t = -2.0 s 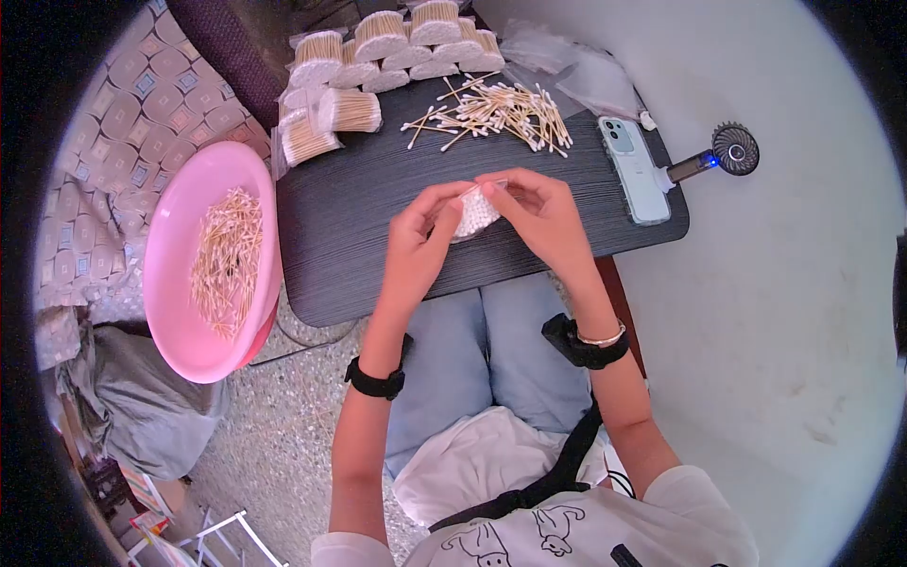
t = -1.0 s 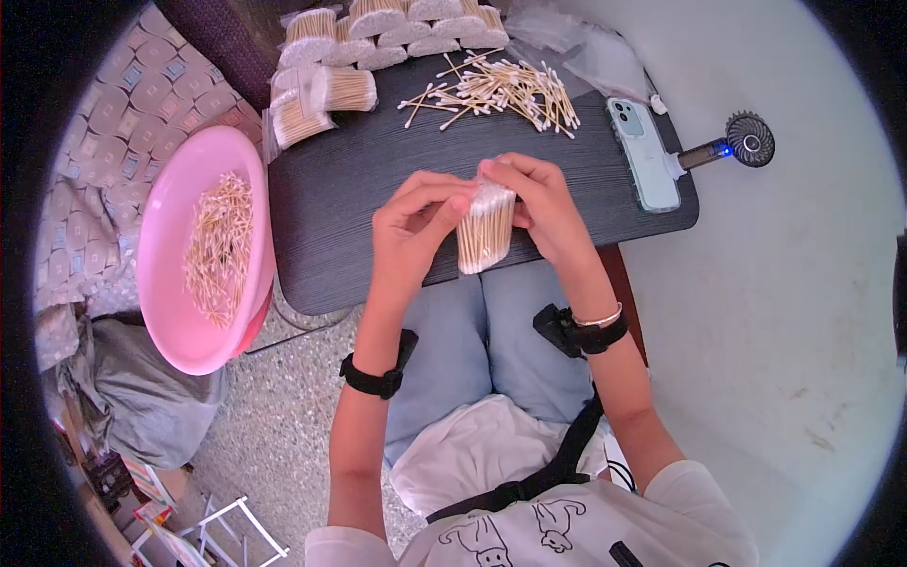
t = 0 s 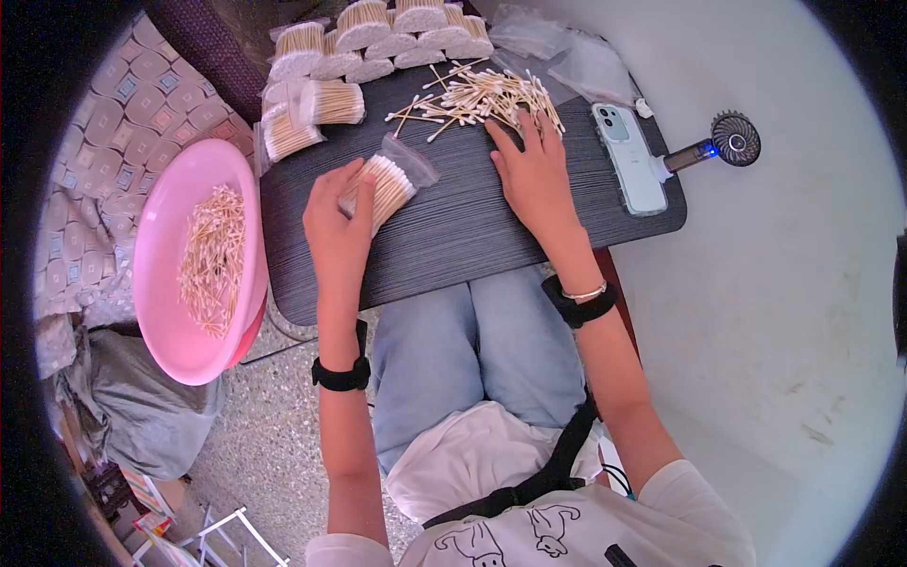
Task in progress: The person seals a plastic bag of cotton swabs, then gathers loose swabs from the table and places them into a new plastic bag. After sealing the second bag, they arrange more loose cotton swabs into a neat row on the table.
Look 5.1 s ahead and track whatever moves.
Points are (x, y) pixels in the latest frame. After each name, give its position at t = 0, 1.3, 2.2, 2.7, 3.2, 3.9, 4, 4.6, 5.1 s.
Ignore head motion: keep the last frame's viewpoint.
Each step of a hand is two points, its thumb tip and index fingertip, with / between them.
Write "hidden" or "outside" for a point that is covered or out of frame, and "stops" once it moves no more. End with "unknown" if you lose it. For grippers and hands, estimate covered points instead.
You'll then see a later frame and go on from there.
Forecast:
small bunch of cotton swabs: hidden (503, 195) (503, 189) (503, 190) (506, 194) (485, 204) (486, 207) (496, 201) (497, 200)
left hand: (371, 181)/(362, 164) (496, 208)/(498, 187) (490, 202)/(494, 180) (484, 202)/(490, 179) (482, 207)/(493, 184) (473, 217)/(479, 189) (475, 219)/(481, 194) stops
right hand: (499, 155)/(501, 123) (525, 198)/(515, 180) (530, 184)/(517, 170) (530, 194)/(515, 170) (545, 196)/(533, 181) (513, 214)/(500, 190) (509, 218)/(501, 196) (526, 208)/(523, 193) (531, 195)/(511, 177)

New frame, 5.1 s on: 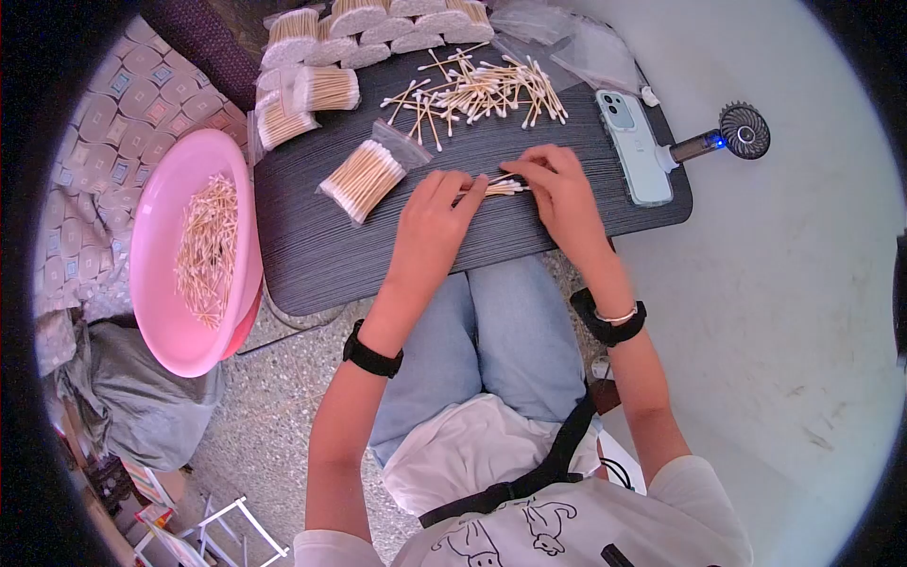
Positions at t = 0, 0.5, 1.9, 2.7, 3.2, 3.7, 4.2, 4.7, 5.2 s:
small bunch of cotton swabs: (496, 187) (491, 189) (494, 196) (489, 215) (485, 230) (464, 235) (459, 244) (456, 245) (469, 224)
left hand: (474, 207)/(484, 183) (478, 198)/(486, 166) (487, 204)/(480, 194) (501, 222)/(505, 223) (481, 236)/(474, 189) (441, 212)/(457, 219) (455, 218)/(451, 213) (445, 235)/(446, 228) (443, 207)/(419, 176)
right hand: (531, 183)/(511, 164) (500, 184)/(488, 153) (518, 209)/(507, 194) (482, 193)/(450, 169) (469, 212)/(478, 202) (471, 213)/(477, 213) (469, 247)/(471, 262) (470, 252)/(471, 257) (492, 231)/(495, 242)

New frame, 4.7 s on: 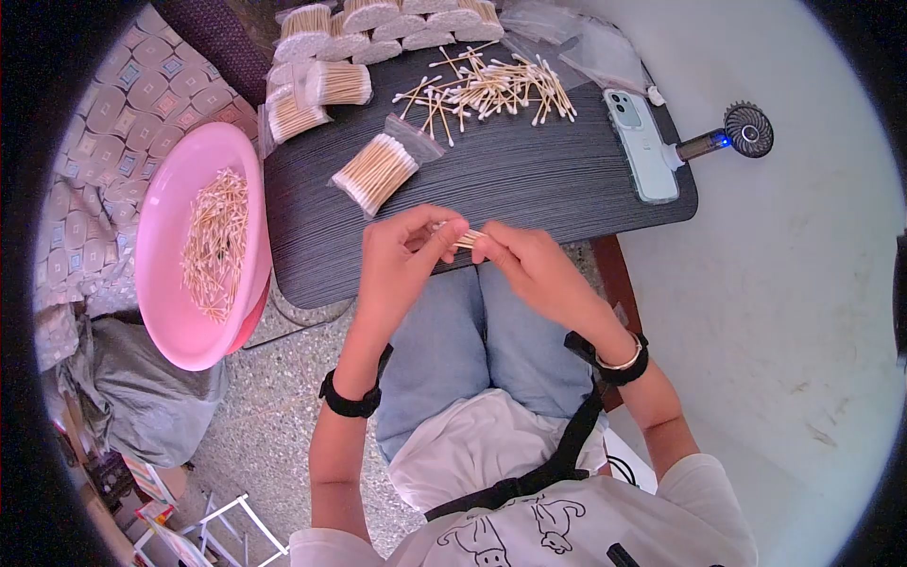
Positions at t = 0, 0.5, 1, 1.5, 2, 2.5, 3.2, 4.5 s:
clear zip bag of cotton swabs: (377, 172) (377, 172) (388, 170) (409, 203) (406, 207) (406, 208) (404, 218) (399, 213)
small bunch of cotton swabs: (469, 238) (482, 217) (498, 204) (465, 233) (454, 237) (455, 242) (452, 234) (450, 248)
left hand: (458, 228)/(459, 221) (457, 199)/(433, 168) (434, 181)/(414, 136) (432, 248)/(433, 192) (441, 241)/(420, 190) (428, 236)/(420, 228) (486, 329)/(498, 315) (422, 245)/(412, 239)
right hand: (483, 244)/(483, 250) (505, 224)/(507, 235) (517, 214)/(520, 225) (482, 238)/(485, 253) (472, 244)/(476, 258) (473, 248)/(478, 268) (470, 240)/(470, 270) (462, 259)/(464, 282)

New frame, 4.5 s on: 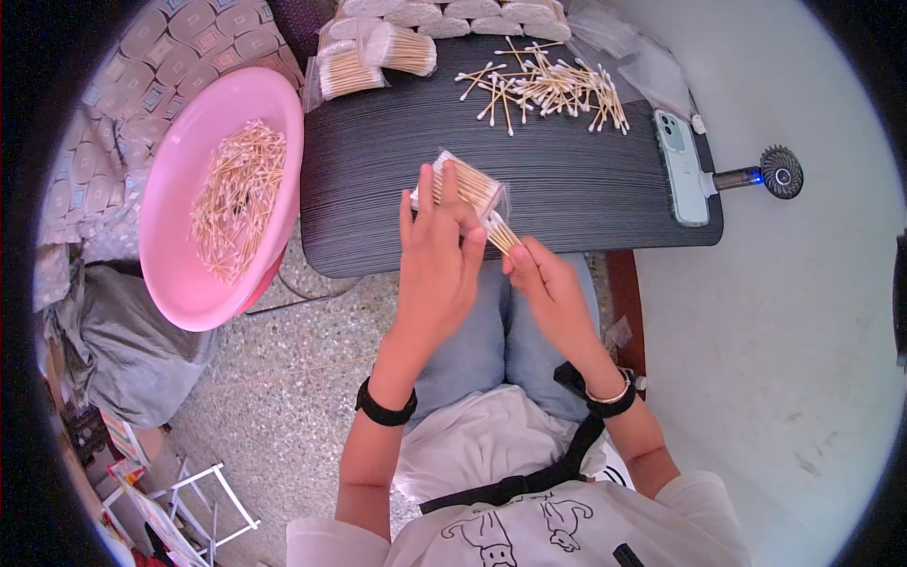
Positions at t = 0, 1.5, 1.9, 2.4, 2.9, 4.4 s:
clear zip bag of cotton swabs: (458, 191) (460, 200) (461, 210) (465, 226) (464, 223) (457, 198)
small bunch of cotton swabs: (503, 237) (510, 234) (492, 229) (512, 226) (514, 229) (485, 222)
left hand: (485, 228)/(469, 220) (508, 258)/(508, 246) (458, 236)/(483, 192) (473, 254)/(491, 194) (478, 250)/(491, 192) (450, 209)/(469, 172)
right hand: (516, 249)/(511, 273) (513, 235)/(509, 251) (509, 238)/(503, 261) (530, 234)/(520, 260) (531, 232)/(544, 261) (504, 229)/(504, 240)

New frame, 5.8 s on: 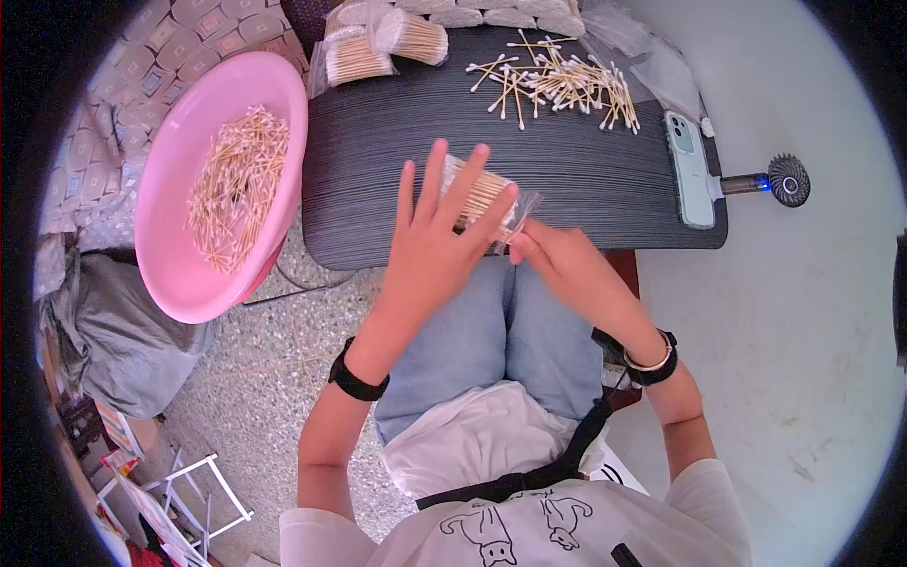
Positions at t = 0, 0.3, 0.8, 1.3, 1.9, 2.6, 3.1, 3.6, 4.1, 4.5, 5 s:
clear zip bag of cotton swabs: (478, 198) (481, 190) (479, 192) (478, 186) (492, 183) (503, 181) (495, 145) (506, 151) (514, 162) (521, 159) (505, 154)
left hand: (490, 232)/(510, 184) (496, 231)/(516, 182) (476, 221)/(453, 148) (480, 209)/(435, 148) (480, 205)/(445, 151) (494, 220)/(488, 145) (533, 176)/(516, 145) (525, 178)/(508, 139) (529, 185)/(519, 143) (542, 186)/(528, 148) (524, 158)/(500, 128)
right hand: (516, 241)/(511, 240) (511, 230)/(508, 229) (505, 230)/(506, 224) (509, 217)/(520, 218) (533, 239)/(545, 189) (550, 209)/(555, 171) (519, 159)/(529, 124) (538, 163)/(541, 129) (551, 149)/(543, 134) (559, 147)/(543, 133) (564, 138)/(547, 119)

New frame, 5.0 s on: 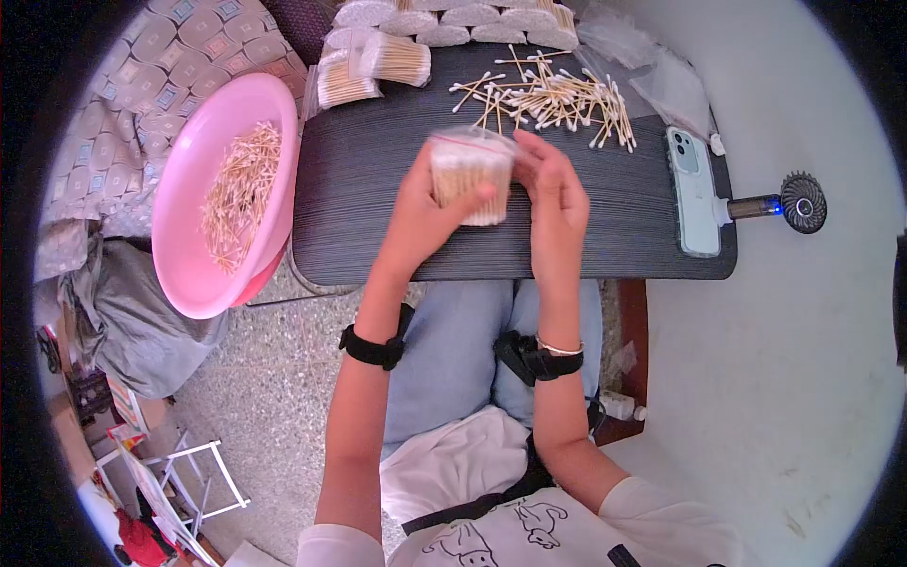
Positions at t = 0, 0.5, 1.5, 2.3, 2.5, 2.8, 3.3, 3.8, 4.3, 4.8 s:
clear zip bag of cotton swabs: (471, 177) (471, 195) (474, 205) (489, 193) (486, 187) (487, 188) (493, 179) (479, 166) stops
left hand: (490, 181)/(472, 150) (468, 160)/(477, 150) (467, 162)/(478, 155) (478, 178)/(487, 157) (477, 170)/(479, 149) (474, 181)/(476, 166) (482, 189)/(477, 133) (467, 174)/(455, 127) stops
right hand: (528, 159)/(515, 139) (495, 182)/(494, 160) (484, 189)/(486, 167) (500, 173)/(529, 131) (501, 170)/(531, 128) (501, 171)/(529, 128) (509, 167)/(540, 123) (482, 213)/(517, 120) stops

